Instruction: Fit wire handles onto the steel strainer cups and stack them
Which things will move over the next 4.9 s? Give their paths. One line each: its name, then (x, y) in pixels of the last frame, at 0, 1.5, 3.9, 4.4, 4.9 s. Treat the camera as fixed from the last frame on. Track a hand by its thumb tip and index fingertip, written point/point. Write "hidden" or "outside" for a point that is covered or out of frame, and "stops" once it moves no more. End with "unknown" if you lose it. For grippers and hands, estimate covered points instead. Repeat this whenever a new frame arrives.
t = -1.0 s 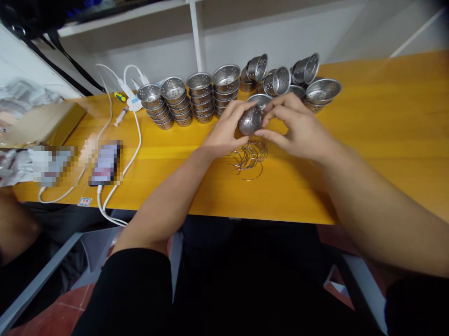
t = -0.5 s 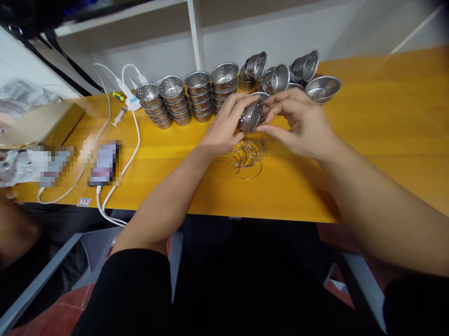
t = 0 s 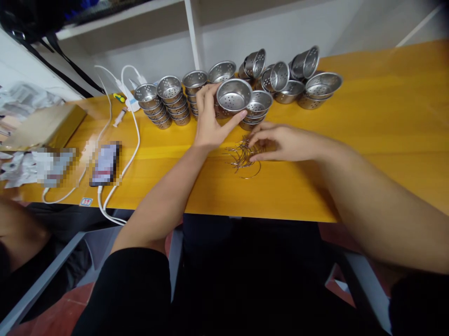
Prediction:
steel strainer cup: (234, 98) (257, 97) (253, 78) stops
steel strainer cup: (323, 86) (323, 86) hidden (279, 105) (256, 127)
stack of steel strainer cups: (256, 109) (250, 116) (248, 98) stops
left hand: (237, 113)/(218, 77) (245, 133)/(244, 93) (250, 142)/(251, 127) (254, 143)/(251, 119) (259, 148)/(255, 112)
right hand: (247, 162)/(252, 152) (248, 117)/(250, 84) unknown

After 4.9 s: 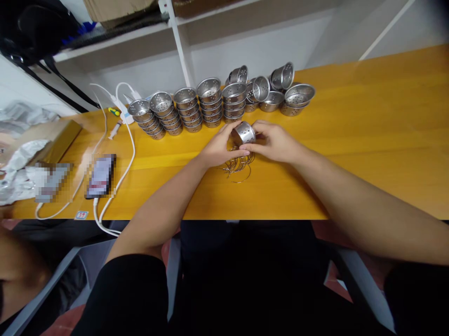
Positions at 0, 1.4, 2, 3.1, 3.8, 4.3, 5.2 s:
steel strainer cup: (244, 134) (236, 132) (236, 128) (233, 86) stops
nested steel strainer cups: (239, 75) (239, 75) (239, 75) (239, 75) (239, 75) (259, 78) (290, 84)
left hand: (248, 154)/(242, 121) (238, 128)/(235, 127) (237, 136)/(229, 122) (225, 135)/(229, 128) (227, 137)/(228, 131) stops
right hand: (235, 152)/(247, 143) (238, 148)/(245, 144) (242, 142)/(245, 133) (228, 96)/(242, 96) (247, 64)/(255, 46) unknown

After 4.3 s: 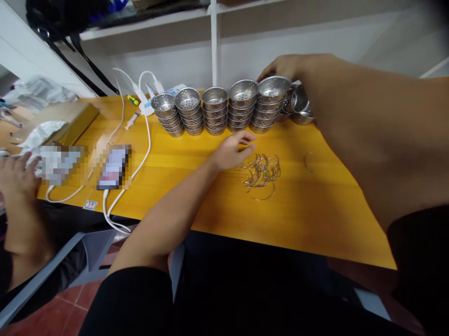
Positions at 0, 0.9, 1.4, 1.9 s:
nested steel strainer cups: (303, 82) (337, 94) hidden hidden

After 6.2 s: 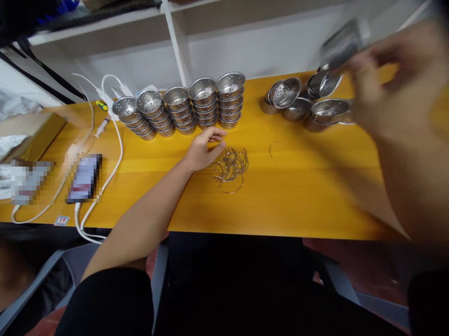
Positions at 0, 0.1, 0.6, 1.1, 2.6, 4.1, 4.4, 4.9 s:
steel strainer cup: (344, 45) (287, 102) (227, 148) (225, 146) (221, 140) (252, 121) stops
left hand: (223, 144)/(224, 137) (229, 150)/(229, 133) (235, 160)/(232, 124) (229, 154)/(230, 124) (223, 149)/(222, 121) (226, 144)/(228, 136) stops
right hand: (351, 58)/(340, 66) (280, 121)/(284, 115) (225, 158)/(220, 144) (221, 156)/(220, 145) (230, 142)/(241, 141) (247, 123)/(250, 117) (271, 106)/(276, 96) (276, 100)/(281, 100)

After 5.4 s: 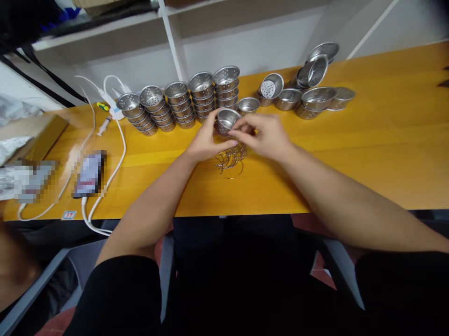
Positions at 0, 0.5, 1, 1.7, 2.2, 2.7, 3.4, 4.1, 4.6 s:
steel strainer cup: (227, 121) (223, 127) (224, 128) (219, 125) (223, 123) (261, 92) (250, 104) stops
left hand: (229, 143)/(226, 111) (223, 142)/(227, 115) (224, 143)/(230, 115) (228, 139)/(221, 112) (231, 135)/(223, 112) (226, 135)/(226, 121) (226, 138)/(228, 123) stops
right hand: (225, 133)/(231, 133) (221, 141)/(229, 144) (223, 133)/(234, 133) (230, 136)/(235, 133) (227, 138)/(231, 131) (253, 104)/(253, 107) (245, 112)/(243, 113) (243, 112)/(245, 117) (251, 100)/(250, 101)

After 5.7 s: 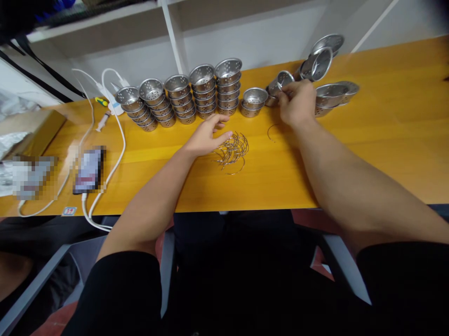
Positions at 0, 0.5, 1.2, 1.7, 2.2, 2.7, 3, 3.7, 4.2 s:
steel strainer cup: (281, 84) (256, 90) (222, 121) (222, 119) (226, 115) (231, 110) (273, 71) (258, 87) (259, 87)
left hand: (229, 135)/(229, 122) (229, 134)/(227, 102) (223, 137)/(226, 107) (225, 134)/(225, 106) unknown
right hand: (280, 93)/(276, 90) (249, 99)/(254, 104) (225, 133)/(231, 129) (224, 129)/(233, 125) (228, 147)/(234, 138) (227, 133)/(228, 129) (272, 89)/(266, 88) (253, 103)/(261, 100) (281, 94)/(271, 78)

